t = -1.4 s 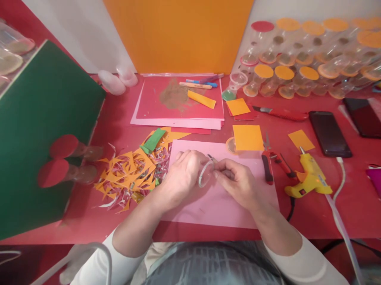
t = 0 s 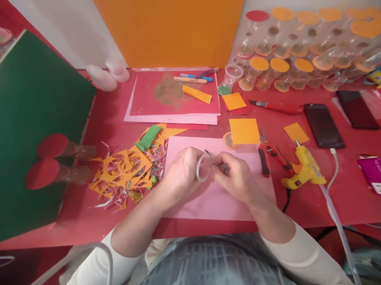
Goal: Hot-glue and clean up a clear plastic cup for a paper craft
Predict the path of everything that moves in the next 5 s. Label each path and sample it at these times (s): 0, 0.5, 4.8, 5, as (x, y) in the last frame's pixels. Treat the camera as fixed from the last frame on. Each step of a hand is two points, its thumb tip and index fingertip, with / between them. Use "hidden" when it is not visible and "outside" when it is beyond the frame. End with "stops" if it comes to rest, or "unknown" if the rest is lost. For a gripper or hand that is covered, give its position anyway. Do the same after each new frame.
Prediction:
clear plastic cup: (202, 168) (205, 169) hidden (194, 163)
right hand: (212, 168)/(214, 170) (214, 168)/(217, 171) (206, 170)/(205, 171) (208, 170)/(207, 176)

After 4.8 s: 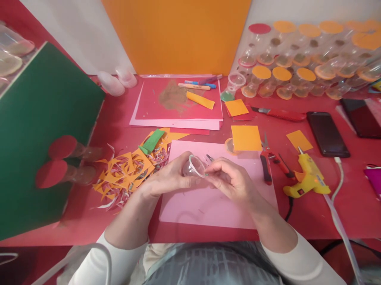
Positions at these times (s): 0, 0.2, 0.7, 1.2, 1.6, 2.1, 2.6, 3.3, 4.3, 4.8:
clear plastic cup: hidden (196, 168) (197, 169) (195, 169) (196, 177) (196, 176) (196, 178) (195, 177) (195, 169) (198, 170)
right hand: (208, 175)/(206, 176) (209, 175)/(208, 181) (213, 176)/(210, 182) (209, 176)/(207, 179) (205, 186)/(201, 190) (205, 187)/(202, 194) (204, 186)/(204, 198) (204, 184)/(204, 192) (207, 176)/(207, 177) (211, 175)/(209, 177)

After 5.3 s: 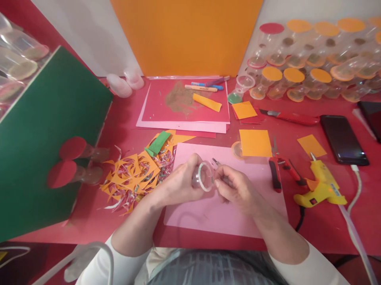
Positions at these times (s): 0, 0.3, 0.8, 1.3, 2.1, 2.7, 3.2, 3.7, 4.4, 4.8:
clear plastic cup: (203, 177) (202, 176) (202, 183) (202, 183) (203, 184) (202, 184) (203, 184) (204, 186) (201, 182) (202, 183)
left hand: (206, 188)/(201, 174) (207, 187)/(200, 174) (207, 197)/(201, 179) (209, 198)/(203, 181) (209, 200)/(202, 182) (208, 200)/(202, 183) (211, 203)/(201, 181) (209, 207)/(204, 182) (211, 204)/(202, 180) (212, 203)/(202, 182)
right hand: (213, 182)/(217, 185) (213, 182)/(215, 179) (208, 194)/(202, 193) (210, 194)/(204, 196) (210, 195)/(205, 197) (213, 196)/(206, 198) (212, 194)/(206, 195) (211, 197)/(206, 200) (213, 196)/(204, 195) (212, 192)/(204, 194)

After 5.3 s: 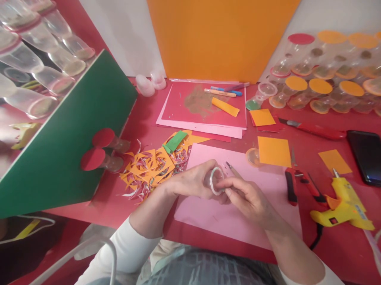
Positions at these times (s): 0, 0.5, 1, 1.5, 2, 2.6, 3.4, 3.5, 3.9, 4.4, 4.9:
clear plastic cup: (214, 180) (213, 178) (214, 177) (217, 174) stops
left hand: (225, 199)/(216, 181) (222, 200)/(213, 178) (225, 197)/(215, 179) (226, 191)/(215, 174) (227, 192)/(215, 175) (225, 187)/(216, 174) (222, 185)/(215, 173) (222, 186)/(215, 173) (224, 188)/(216, 173) (225, 190)/(217, 175) (225, 193)/(217, 174)
right hand: (225, 189)/(214, 189) (223, 191)/(216, 189) (224, 189)/(220, 190) (224, 186)/(219, 187) (226, 187)/(218, 188) (230, 184)/(225, 191) (224, 186)/(221, 187) (224, 186)/(222, 189) (225, 185)/(221, 187) (228, 186)/(223, 187) (225, 186)/(220, 185)

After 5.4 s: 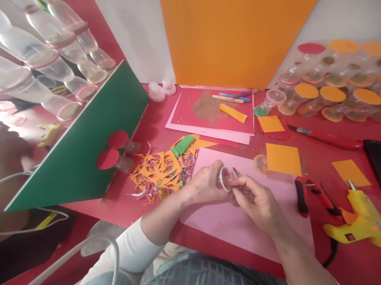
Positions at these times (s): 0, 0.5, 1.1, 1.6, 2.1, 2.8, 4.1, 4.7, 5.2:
left hand: (235, 194)/(224, 177) (230, 191)/(221, 178) (237, 198)/(224, 178) (227, 183)/(221, 174) (228, 180)/(222, 176) (229, 191)/(222, 174) (235, 196)/(231, 189) (234, 197)/(230, 184) (233, 193)/(225, 181)

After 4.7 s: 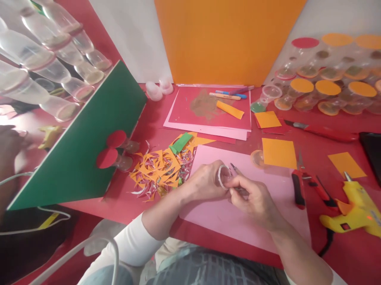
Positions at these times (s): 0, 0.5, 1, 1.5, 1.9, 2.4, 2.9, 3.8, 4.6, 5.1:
left hand: (232, 192)/(227, 180) (231, 188)/(223, 176) (234, 193)/(226, 177) (231, 189)/(221, 177) (231, 186)/(223, 175) (230, 185)/(222, 175) (232, 186)/(226, 176) (224, 177)/(219, 174) (223, 182)/(220, 175) (232, 186)/(222, 174)

